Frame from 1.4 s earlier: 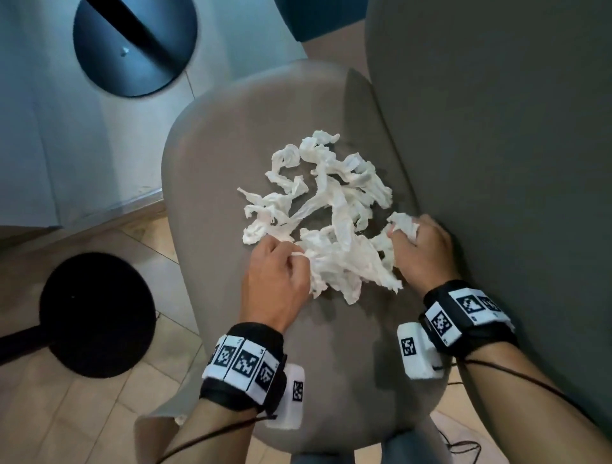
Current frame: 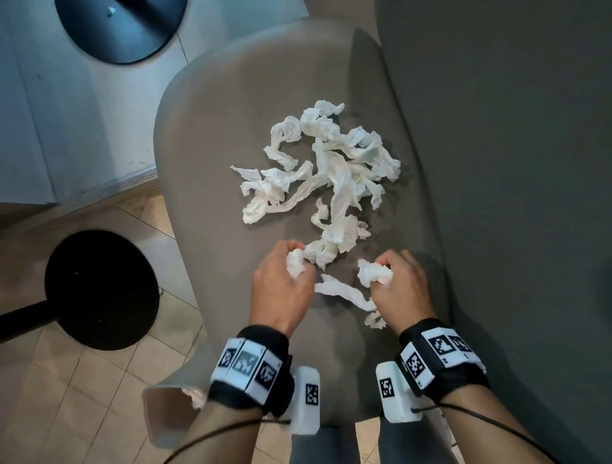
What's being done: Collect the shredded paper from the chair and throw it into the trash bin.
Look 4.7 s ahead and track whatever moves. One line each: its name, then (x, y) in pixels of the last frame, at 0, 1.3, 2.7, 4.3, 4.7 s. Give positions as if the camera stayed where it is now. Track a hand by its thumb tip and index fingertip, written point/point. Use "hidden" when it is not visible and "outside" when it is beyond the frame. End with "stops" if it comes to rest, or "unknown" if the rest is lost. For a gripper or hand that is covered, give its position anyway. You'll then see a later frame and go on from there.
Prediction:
white shredded paper bunch: (302, 259) (274, 361) outside hidden hidden
white shredded paper bunch: (372, 276) (303, 318) (215, 463) hidden hidden
left hand: (306, 263)/(308, 247) (278, 360)/(276, 353) outside unknown
right hand: (379, 285)/(376, 274) (298, 327)/(277, 295) outside unknown

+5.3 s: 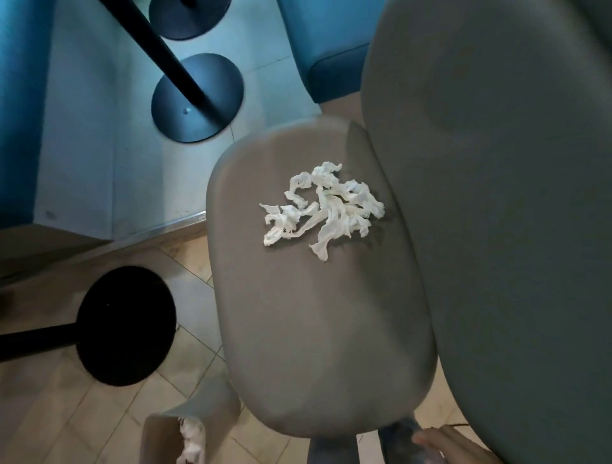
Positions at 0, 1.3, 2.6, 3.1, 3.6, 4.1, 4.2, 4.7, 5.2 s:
white shredded paper bunch: (283, 220) (273, 222) (303, 233) (287, 257) (298, 278) (294, 309) (289, 321) (252, 405) outside
white shredded paper bunch: (350, 206) (353, 220) (351, 223) (370, 245) (379, 280) (383, 310) (377, 312) (343, 329) (244, 452)

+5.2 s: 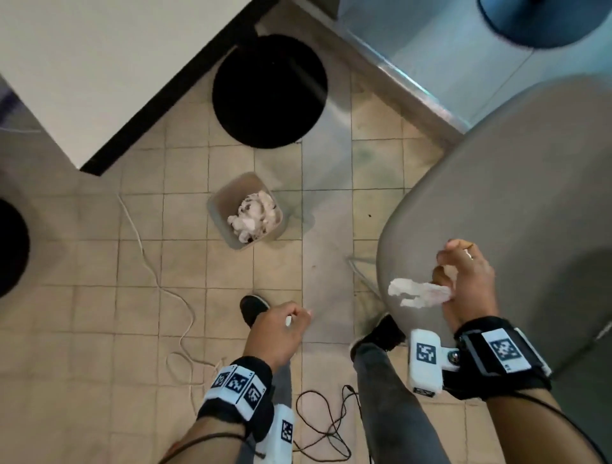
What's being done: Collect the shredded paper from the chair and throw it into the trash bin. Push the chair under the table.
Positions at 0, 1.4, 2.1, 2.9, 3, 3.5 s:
white shredded paper bunch: (423, 293) (240, 200) hidden hidden hidden hidden
left hand: (312, 309)/(310, 324) (241, 216)/(227, 199) unknown
right hand: (444, 262)/(453, 251) (240, 205)/(242, 186) unknown

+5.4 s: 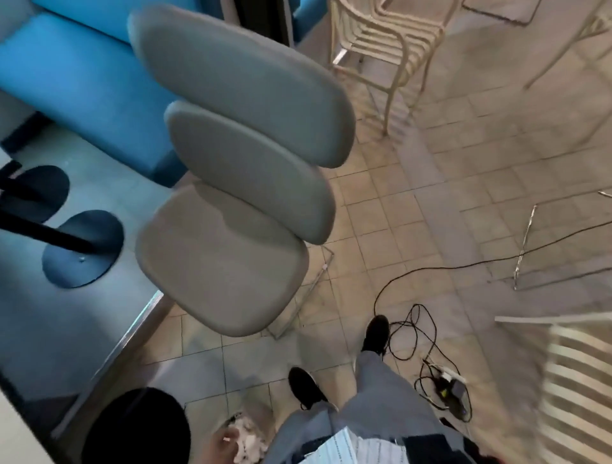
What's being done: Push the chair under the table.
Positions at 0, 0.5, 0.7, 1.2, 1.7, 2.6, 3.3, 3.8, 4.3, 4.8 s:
gray padded chair: (244, 191) (244, 191) (244, 191) (244, 191) (244, 191) (244, 191) (244, 191) (244, 191) (234, 57) (195, 110)

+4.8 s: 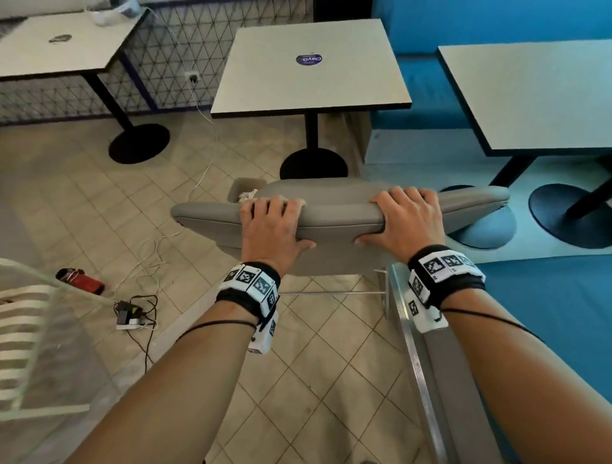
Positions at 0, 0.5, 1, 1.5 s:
gray padded chair: (335, 232) (326, 179) (316, 144) (317, 138)
left hand: (314, 248)/(296, 210) (313, 158)/(296, 129) (310, 107)/(292, 82) (307, 97)/(292, 73)
right hand: (355, 242)/(376, 207) (345, 152)/(360, 127) (334, 100)/(348, 79) (331, 86)/(346, 68)

